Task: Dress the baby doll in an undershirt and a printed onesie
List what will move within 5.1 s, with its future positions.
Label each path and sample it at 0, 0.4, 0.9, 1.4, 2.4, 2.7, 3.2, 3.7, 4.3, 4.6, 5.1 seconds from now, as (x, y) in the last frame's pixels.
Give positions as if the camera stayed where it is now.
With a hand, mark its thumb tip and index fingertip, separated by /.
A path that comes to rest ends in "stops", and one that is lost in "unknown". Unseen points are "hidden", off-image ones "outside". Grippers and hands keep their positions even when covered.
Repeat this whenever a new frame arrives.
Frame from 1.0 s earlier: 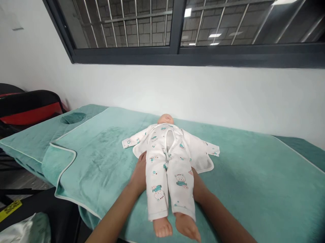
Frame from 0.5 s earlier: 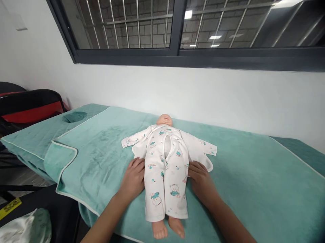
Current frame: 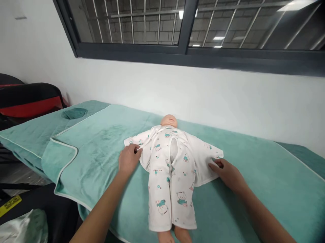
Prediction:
white baby shirt with teal prints: (175, 143) (167, 142) (170, 146) (170, 148) stops
left hand: (140, 149)/(139, 149) (140, 140)/(140, 139) (165, 156)/(170, 155) (163, 134)/(162, 130) (166, 126)/(167, 127) (172, 125)/(171, 128) (169, 124)/(170, 125) (170, 125)/(170, 124) (170, 125)/(169, 125) (173, 124)/(170, 124) (169, 126)/(169, 123)
right hand: (210, 162)/(213, 164) (181, 153)/(184, 157) (190, 155)/(188, 156) (161, 128)/(165, 130) (173, 129)/(179, 134) (177, 130)/(180, 134) (172, 124)/(171, 126) (172, 126)/(171, 126) (170, 127)/(171, 126) (169, 129)/(171, 127) (172, 127)/(172, 126)

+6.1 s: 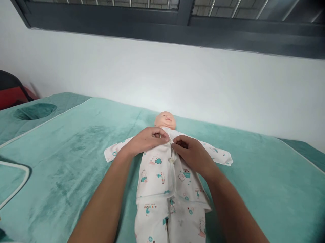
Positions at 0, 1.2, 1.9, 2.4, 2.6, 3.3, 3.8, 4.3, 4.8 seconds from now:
left hand: (169, 139)/(169, 142) (173, 140)/(167, 142) (170, 145)/(169, 144) (168, 143)/(169, 138) (168, 143)/(169, 139) (168, 156)/(167, 156) (168, 162)/(164, 162) (174, 161)/(165, 165) (175, 161)/(165, 165)
right hand: (173, 145)/(176, 150) (175, 141)/(173, 144) (169, 146)/(172, 142) (171, 142)/(172, 142) (172, 143)/(172, 141) (169, 164)/(183, 169) (174, 169)/(175, 172) (174, 156)/(182, 170) (176, 154)/(179, 171)

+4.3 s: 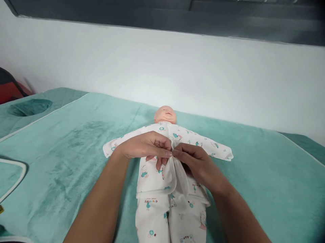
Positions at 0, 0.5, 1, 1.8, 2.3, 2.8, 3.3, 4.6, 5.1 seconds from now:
left hand: (175, 156)/(166, 160) (176, 155)/(166, 159) (174, 154)/(167, 161) (176, 156)/(168, 160) (166, 157)/(166, 161) (165, 157)/(166, 159) (168, 162)/(165, 166) (117, 145)/(115, 134) (104, 151)/(105, 138)
right hand: (175, 150)/(183, 164) (177, 148)/(181, 165) (172, 161)/(177, 158) (171, 159)/(176, 155) (171, 159)/(175, 155) (172, 156)/(176, 155) (174, 165)/(179, 168) (222, 152)/(223, 148) (230, 155)/(230, 150)

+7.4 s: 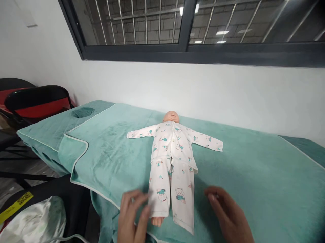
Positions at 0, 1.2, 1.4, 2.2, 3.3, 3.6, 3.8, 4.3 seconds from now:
cream onesie with pale animal prints: (35, 221) (35, 221) outside (86, 165) (233, 175) (230, 166) stops
left hand: (144, 202)/(149, 194) (125, 164)/(124, 158) (78, 199)/(70, 194) (112, 171)/(102, 164) (172, 119)/(174, 117) stops
right hand: (208, 194)/(205, 193) (198, 147)/(196, 149) (200, 152)/(198, 153) (187, 154)/(186, 143) (222, 141)/(226, 134) (180, 119)/(178, 118) stops

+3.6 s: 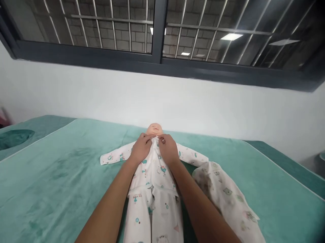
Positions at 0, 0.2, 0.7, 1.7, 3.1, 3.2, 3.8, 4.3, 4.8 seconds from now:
left hand: (150, 141)/(156, 137) (150, 140)/(156, 138) (151, 140)/(155, 138) (150, 142)/(156, 137) (154, 147)/(158, 146) (153, 147)/(157, 146) (152, 147)/(158, 146) (151, 148)/(157, 148) (153, 157)/(158, 155)
right hand: (162, 142)/(158, 140) (161, 142)/(158, 141) (160, 142)/(156, 140) (160, 139)/(160, 142) (163, 144)/(165, 144) (155, 148)/(160, 153) (160, 152)/(162, 154) (160, 149)/(159, 151) (169, 152)/(170, 155)

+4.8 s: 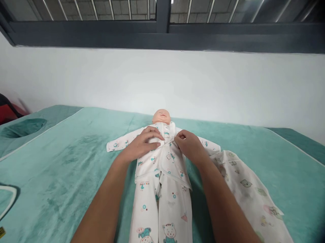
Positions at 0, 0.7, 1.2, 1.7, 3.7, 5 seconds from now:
left hand: (160, 144)/(165, 142) (164, 150)/(164, 148) (164, 147)/(164, 149) (165, 139)/(160, 140) (131, 148)/(135, 134) (111, 159)/(121, 149)
right hand: (178, 139)/(179, 142) (168, 153)/(174, 157) (168, 149)/(169, 152) (171, 140)/(173, 143) (188, 136)/(189, 141) (218, 156)/(218, 152)

